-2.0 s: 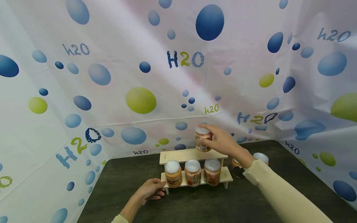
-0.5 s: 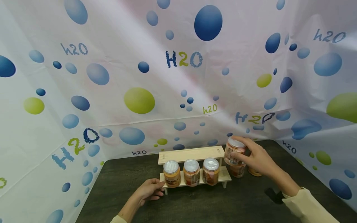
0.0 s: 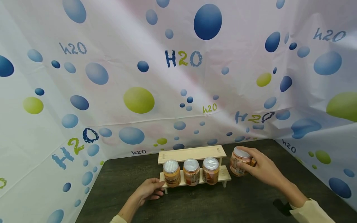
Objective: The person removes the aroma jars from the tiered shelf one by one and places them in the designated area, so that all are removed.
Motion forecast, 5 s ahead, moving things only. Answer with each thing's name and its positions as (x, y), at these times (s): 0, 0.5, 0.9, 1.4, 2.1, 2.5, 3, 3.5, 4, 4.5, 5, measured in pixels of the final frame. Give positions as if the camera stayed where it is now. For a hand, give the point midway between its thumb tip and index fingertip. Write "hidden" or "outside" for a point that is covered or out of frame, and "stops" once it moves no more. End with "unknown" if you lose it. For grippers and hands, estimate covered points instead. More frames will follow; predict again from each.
orange aroma jar with silver lid: (240, 161) (243, 171) (244, 177) (244, 181) stops
right hand: (237, 156) (241, 166) (241, 172) (240, 176) (239, 177) (240, 179) (241, 180) (242, 179) (241, 165) (222, 162) (210, 166)

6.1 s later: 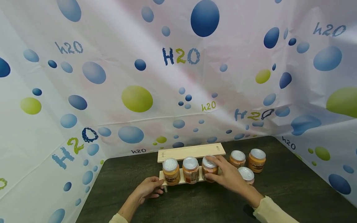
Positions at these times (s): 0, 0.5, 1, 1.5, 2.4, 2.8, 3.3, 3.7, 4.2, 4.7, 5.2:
orange aroma jar with silver lid: (210, 169) (210, 169) (210, 169) (212, 168) (227, 160) (236, 155) (251, 155) (258, 156) (266, 160) (270, 166) (267, 175)
right hand: (206, 166) (205, 166) (205, 165) (207, 164) (223, 156) (234, 151) (247, 150) (256, 151) (264, 155) (268, 161) (264, 171)

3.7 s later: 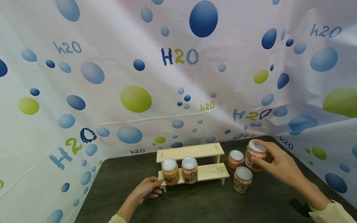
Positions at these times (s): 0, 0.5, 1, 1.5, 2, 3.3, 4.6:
orange aroma jar with silver lid: (256, 155) (265, 160) (268, 165) (266, 175) (263, 179) stops
right hand: (254, 151) (262, 155) (266, 161) (262, 171) (260, 175) (261, 179) (258, 156)

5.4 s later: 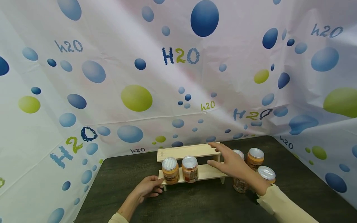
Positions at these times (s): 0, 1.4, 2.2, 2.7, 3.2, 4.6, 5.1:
orange aroma jar with silver lid: (190, 169) (190, 170) (190, 169) (190, 169) (190, 170) (196, 163) (203, 161)
right hand: (208, 153) (187, 166) (186, 166) (185, 166) (185, 166) (192, 160) (198, 158)

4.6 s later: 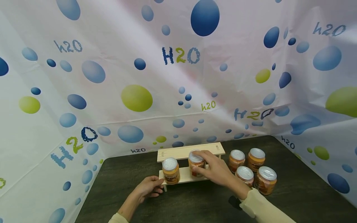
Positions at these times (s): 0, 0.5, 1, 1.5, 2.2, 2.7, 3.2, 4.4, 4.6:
orange aroma jar with silver lid: (197, 164) (203, 162) (210, 162) (222, 168) (240, 184) (246, 196) (249, 200) (251, 203) (251, 203)
right hand: (193, 161) (199, 158) (205, 159) (217, 164) (237, 180) (243, 192) (244, 197) (247, 200) (246, 200)

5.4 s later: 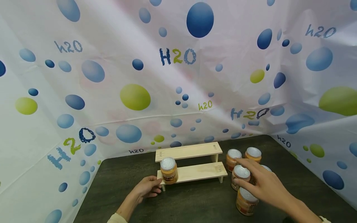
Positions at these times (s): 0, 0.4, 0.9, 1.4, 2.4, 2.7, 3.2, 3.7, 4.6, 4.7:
orange aroma jar with silver lid: (169, 171) (169, 171) (169, 171) (169, 171) (169, 171) (169, 171) (168, 171) (170, 172) (186, 162) (190, 161)
right hand: (235, 171) (204, 162) (178, 162) (169, 165) (164, 168) (164, 169) (164, 168) (165, 168) (182, 159) (185, 158)

